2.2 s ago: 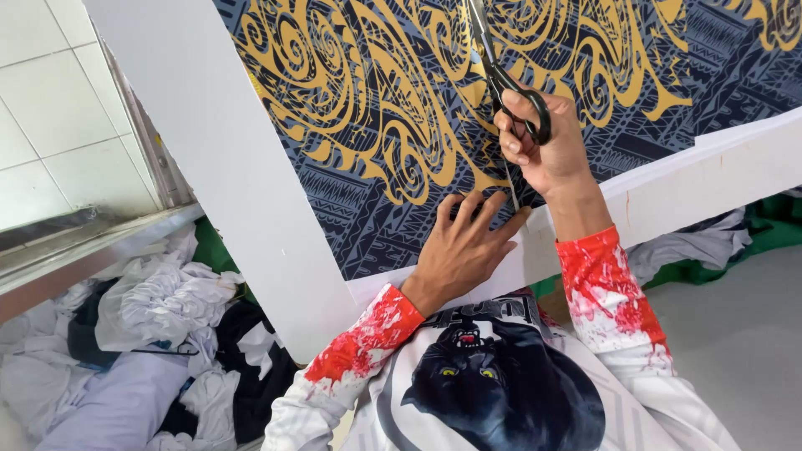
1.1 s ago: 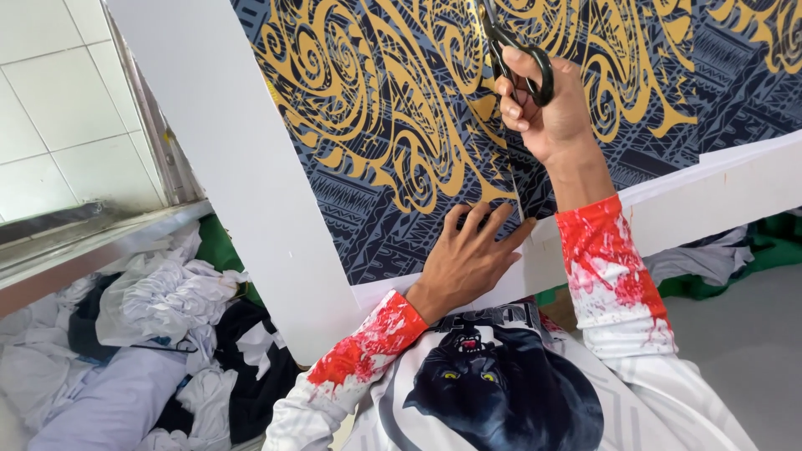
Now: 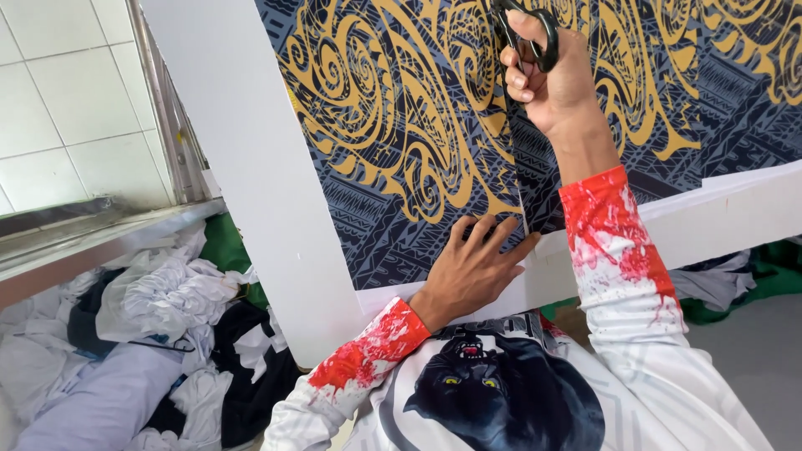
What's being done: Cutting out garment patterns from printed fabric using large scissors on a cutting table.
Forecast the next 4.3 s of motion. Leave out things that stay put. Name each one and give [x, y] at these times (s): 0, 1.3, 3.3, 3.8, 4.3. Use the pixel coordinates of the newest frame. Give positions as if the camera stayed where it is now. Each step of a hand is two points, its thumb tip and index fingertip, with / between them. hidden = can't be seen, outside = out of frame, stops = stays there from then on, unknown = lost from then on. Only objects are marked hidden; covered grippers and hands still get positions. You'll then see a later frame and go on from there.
large black scissors: [520, 23] outside hidden hidden outside
navy and gold fabric panel with curved notch: [401, 138] [402, 138] [396, 127] [393, 124] [387, 108]
right hand: [512, 20]/[516, 35] outside unknown

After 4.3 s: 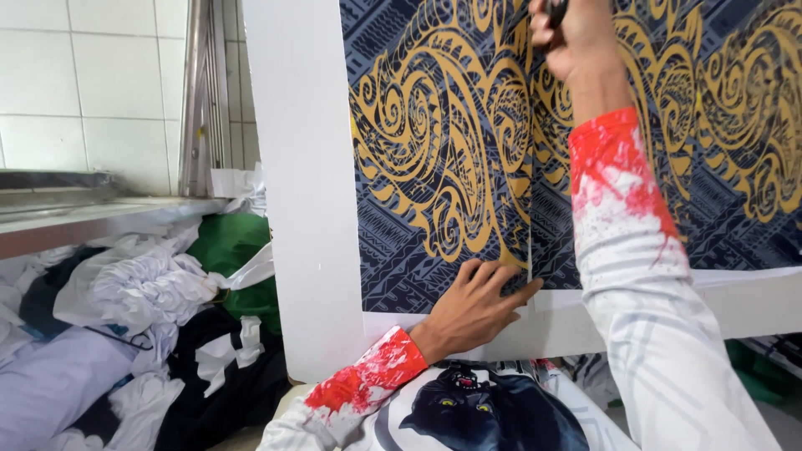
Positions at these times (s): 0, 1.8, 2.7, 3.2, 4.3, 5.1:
large black scissors: [555, 10] [755, 360] [625, 313] [703, 279] [677, 243] [712, 247]
navy and gold fabric panel with curved notch: [441, 153] [241, 128] stops
navy and gold fabric panel with wide white border: [749, 135] [749, 135] [749, 135] [749, 135] [618, 114] [620, 211]
right hand: outside [708, 393]/[747, 368] [597, 348]/[631, 317] [664, 303]/[698, 287] [663, 275]/[680, 253] [688, 271]/[709, 251]

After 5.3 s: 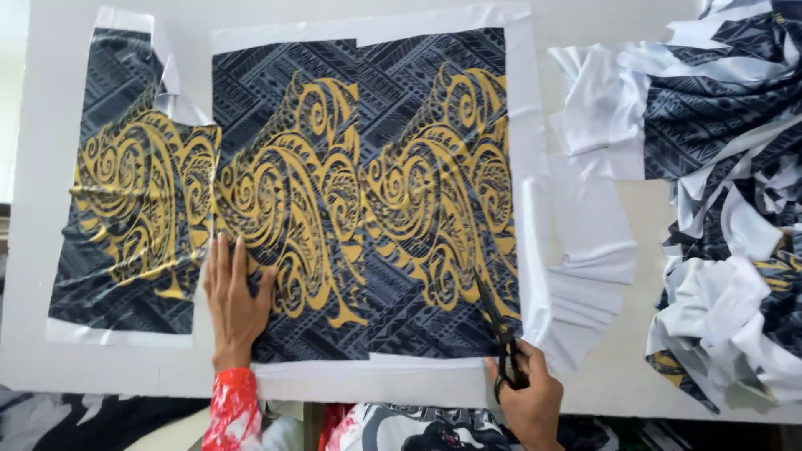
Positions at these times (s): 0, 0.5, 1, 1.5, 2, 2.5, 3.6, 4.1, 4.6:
large black scissors: [504, 336] [486, 359] outside [377, 429] [375, 424] [377, 407] [377, 361] [375, 342] [373, 326]
navy and gold rectangular fabric panel: [291, 200] [291, 200] [286, 233] [276, 244] [282, 246] stops
left hand: [273, 268]/[240, 234] [293, 305]/[257, 257] [334, 354]/[339, 344] [338, 361]/[343, 357] stops
right hand: [488, 365]/[515, 343] [449, 404]/[481, 371] outside outside/[382, 436] outside/[380, 419] [360, 450]/[381, 412] [365, 409]/[382, 375] [365, 387]/[380, 356] [364, 365]/[378, 337]

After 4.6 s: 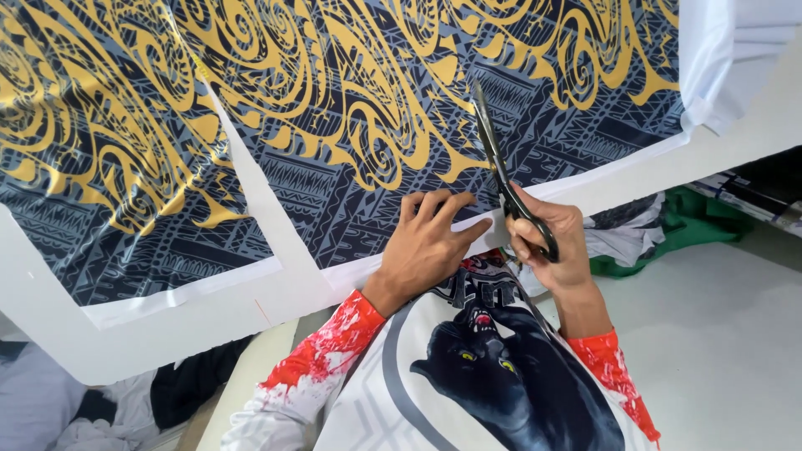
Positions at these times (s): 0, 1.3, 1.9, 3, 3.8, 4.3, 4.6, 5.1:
large black scissors: [503, 178] [484, 125] [477, 100] [471, 74] [468, 44] [460, 13] [450, 6] outside
navy and gold rectangular fabric panel: [341, 119] [344, 113] [344, 111] [342, 100] [342, 90] [339, 79] stops
right hand: [514, 226]/[511, 188] [497, 172]/[491, 138] [491, 146]/[484, 116] [481, 122]/[478, 90] [479, 81]/[469, 59] [477, 58]/[466, 46] [458, 47]/[455, 18] [451, 11]/outside

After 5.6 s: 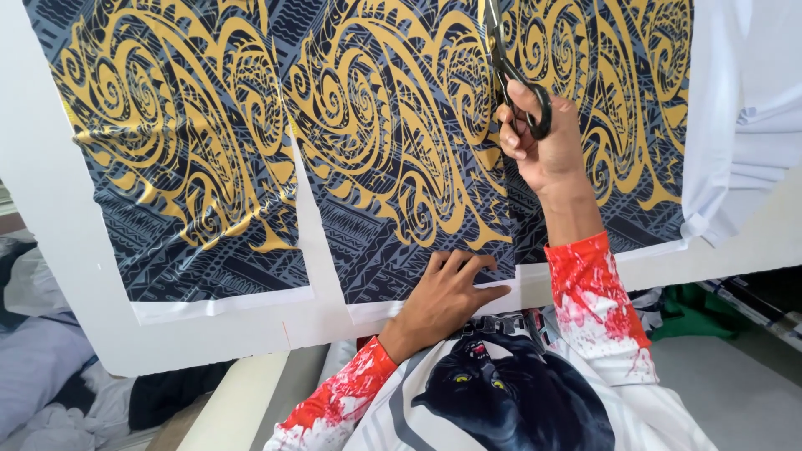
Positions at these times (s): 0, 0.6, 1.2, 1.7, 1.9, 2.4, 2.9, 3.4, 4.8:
large black scissors: [505, 65] [500, 51] [501, 31] [501, 6] outside outside outside outside outside
navy and gold rectangular fabric panel: [399, 140] [399, 139] [400, 135] [400, 134] [400, 134] [401, 134] [399, 133] [404, 124] [403, 71]
left hand: [479, 286]/[508, 287] [481, 287]/[510, 286] [482, 287]/[510, 287] [482, 288]/[511, 287] [486, 289]/[513, 285] [486, 289]/[512, 284] [482, 290]/[512, 285] [478, 295]/[509, 288] [423, 224]/[409, 193]
right hand: [511, 91]/[511, 94] [501, 66]/[501, 53] [495, 37]/[488, 20] [493, 3]/[500, 13] outside/[502, 12] outside outside outside [501, 57]/[518, 10]

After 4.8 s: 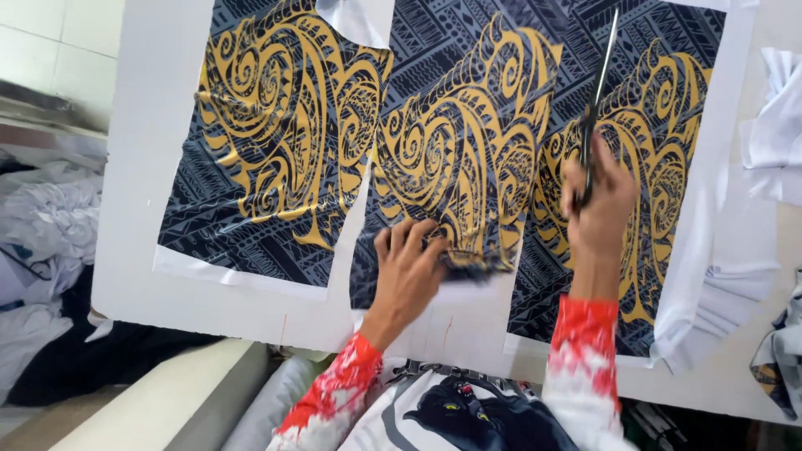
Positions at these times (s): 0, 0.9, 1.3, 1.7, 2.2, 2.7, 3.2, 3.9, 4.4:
large black scissors: [590, 125] [516, 293] [500, 306] [450, 339] [500, 423] outside [553, 444] outside [554, 438]
navy and gold rectangular fabric panel: [461, 144] [249, 35] stops
navy and gold fabric panel with wide white border: [633, 175] [633, 175] [606, 185] [547, 200] [532, 190] [545, 203] [547, 203] [554, 215] [542, 219]
left hand: [447, 268]/[448, 236] [427, 49]/[448, 18] [551, 93]/[547, 7] [491, 92]/[478, 14] [481, 199]/[497, 167] [543, 382]/[560, 375] [552, 398]/[564, 383] [564, 411]/[568, 383] [556, 406]/[566, 382]
right hand: [562, 156]/[580, 131] [485, 321]/[534, 297] [466, 340]/[519, 322] [419, 377]/[464, 353] outside/[496, 439] outside outside outside outside

